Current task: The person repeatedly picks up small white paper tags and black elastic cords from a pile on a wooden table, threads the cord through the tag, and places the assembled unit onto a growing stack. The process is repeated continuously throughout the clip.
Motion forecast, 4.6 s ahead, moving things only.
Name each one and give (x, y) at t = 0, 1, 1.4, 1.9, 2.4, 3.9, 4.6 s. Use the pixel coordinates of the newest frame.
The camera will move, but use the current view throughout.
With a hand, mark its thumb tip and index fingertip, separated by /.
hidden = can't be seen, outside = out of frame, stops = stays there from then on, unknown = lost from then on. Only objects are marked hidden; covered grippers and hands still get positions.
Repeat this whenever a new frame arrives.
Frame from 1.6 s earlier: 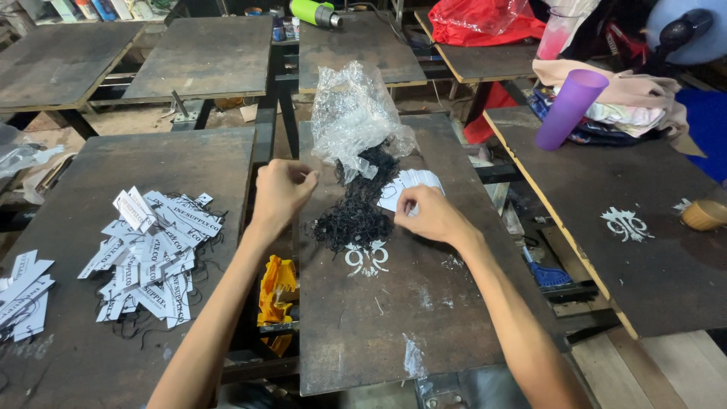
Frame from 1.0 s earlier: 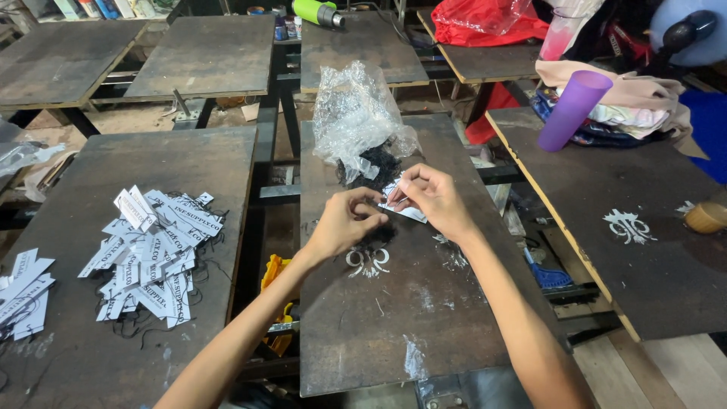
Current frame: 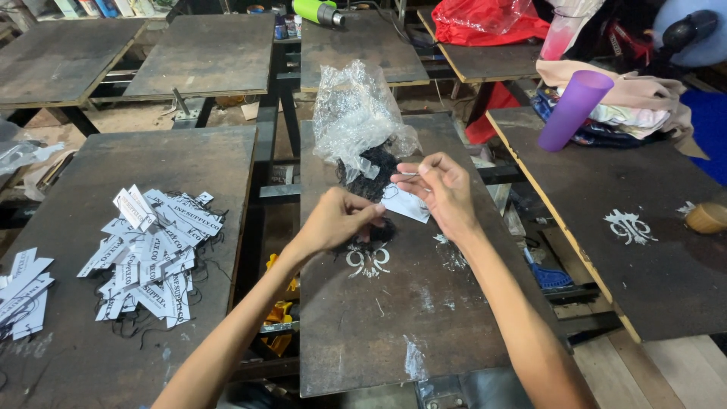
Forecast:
white printed paper tag: hidden hidden hidden hidden (441, 185) (377, 194) (382, 190)
black elastic cord: (389, 191) (364, 180) (366, 182) (367, 186) (368, 189) (375, 202) (378, 199)
left hand: (384, 208)/(385, 219) (354, 167)/(357, 165) (363, 179)/(365, 172) (365, 184)/(364, 176) (365, 191)/(362, 176) (377, 201)/(376, 176) (381, 205)/(383, 190)
right hand: (422, 164)/(422, 169) (385, 234)/(388, 241) (394, 235)/(392, 239) (434, 194)/(441, 188) (451, 194)/(449, 190) (382, 204)/(376, 193) (382, 199)/(382, 195)

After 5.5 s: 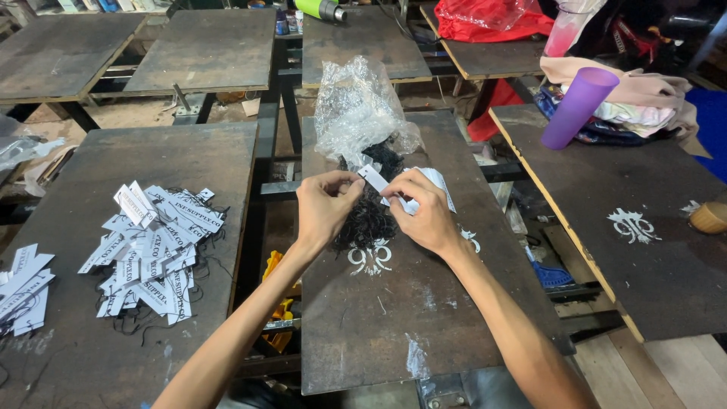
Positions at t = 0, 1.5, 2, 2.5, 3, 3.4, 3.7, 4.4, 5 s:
white printed paper tag: (383, 186) (392, 195) (399, 198) (394, 188) (389, 185) (382, 180) (378, 177) (370, 164) (330, 132)
black elastic cord: (362, 178) (369, 187) (378, 196) (369, 186) (360, 179) (357, 175) (353, 173) (346, 161) (307, 133)
left hand: (360, 185)/(362, 181) (368, 187)/(370, 185) (378, 199)/(379, 193) (364, 192)/(368, 191) (357, 182)/(361, 183) (352, 179)/(357, 180) (348, 176)/(353, 176) (340, 167)/(344, 167) (302, 140)/(303, 138)
right hand: (391, 197)/(384, 196) (384, 193)/(381, 183) (385, 190)/(386, 190) (404, 174)/(406, 177) (428, 158)/(430, 164) (450, 150)/(447, 154) (459, 147)/(459, 149) (436, 159)/(435, 160) (419, 174)/(416, 171)

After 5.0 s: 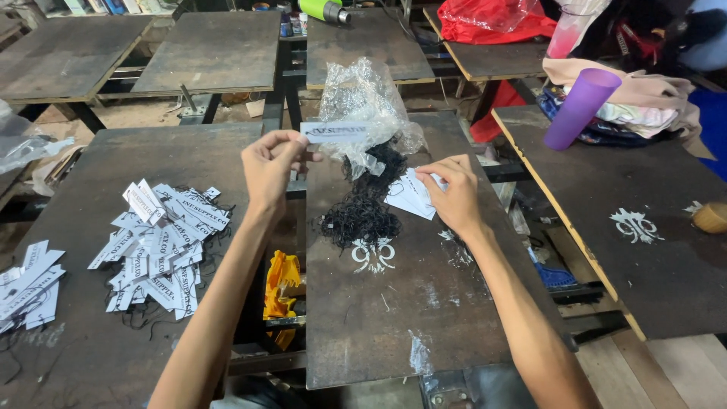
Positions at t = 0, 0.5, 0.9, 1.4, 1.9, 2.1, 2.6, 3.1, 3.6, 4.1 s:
white printed paper tag: (334, 133) (235, 118) (150, 143) (135, 185) (143, 195) stops
black elastic cord: (311, 134) (201, 112) (119, 132) hidden hidden hidden hidden hidden hidden hidden
black elastic cord: hidden hidden hidden hidden hidden hidden hidden hidden (323, 197) (363, 188)
left hand: (306, 141)/(307, 139) (205, 116)/(203, 112) (114, 132)/(111, 119) (98, 170)/(95, 164) (90, 179)/(85, 180) (117, 159)/(123, 156) (270, 156)/(268, 155) (314, 216)/(320, 205) (320, 202)/(320, 187) (356, 184)/(358, 171)
right hand: (421, 175)/(418, 172) (443, 163)/(442, 159) (443, 163)/(441, 161) (441, 164)/(439, 160) (438, 167)/(436, 163) (435, 167)/(433, 165) (432, 169)/(430, 167) (429, 171)/(427, 169) (421, 171)/(418, 171) (375, 199)/(374, 192)

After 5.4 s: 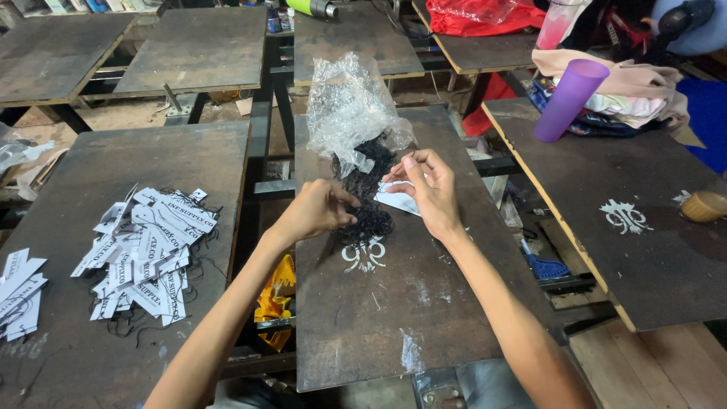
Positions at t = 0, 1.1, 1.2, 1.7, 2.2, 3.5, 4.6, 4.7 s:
black elastic cord: (376, 191) (383, 186) (384, 186) (381, 189) (377, 178) (353, 181) stops
left hand: (354, 225)/(357, 205) (362, 214)/(365, 207) (357, 214)/(360, 209) (373, 199)/(378, 209) (363, 175)/(364, 168) (355, 179)/(355, 176) stops
right hand: (407, 159)/(402, 162) (429, 151)/(423, 152) (431, 150)/(424, 151) (414, 157)/(409, 160) (387, 179)/(385, 180) (433, 187)/(439, 187) (439, 183)/(439, 183) (438, 179)/(436, 178)

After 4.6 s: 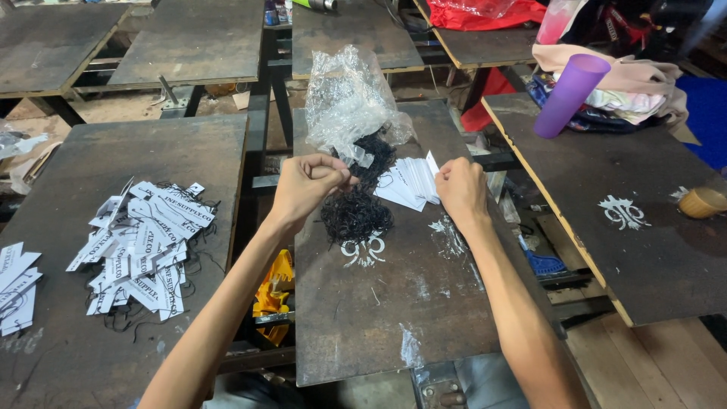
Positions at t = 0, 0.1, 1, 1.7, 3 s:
black elastic cord: (349, 177) (349, 178) (354, 172) (354, 173) (364, 188)
white printed paper tag: (433, 165) (430, 161) (373, 175) (373, 177) (379, 188)
left hand: (349, 176)/(350, 170) (350, 174)/(352, 169) (353, 174)/(357, 177) (355, 170)/(359, 174) (362, 194)/(370, 192)
right hand: (438, 179)/(439, 179) (438, 175)/(436, 174) (385, 179)/(385, 180) (388, 183)/(380, 185) (374, 186)/(370, 189)

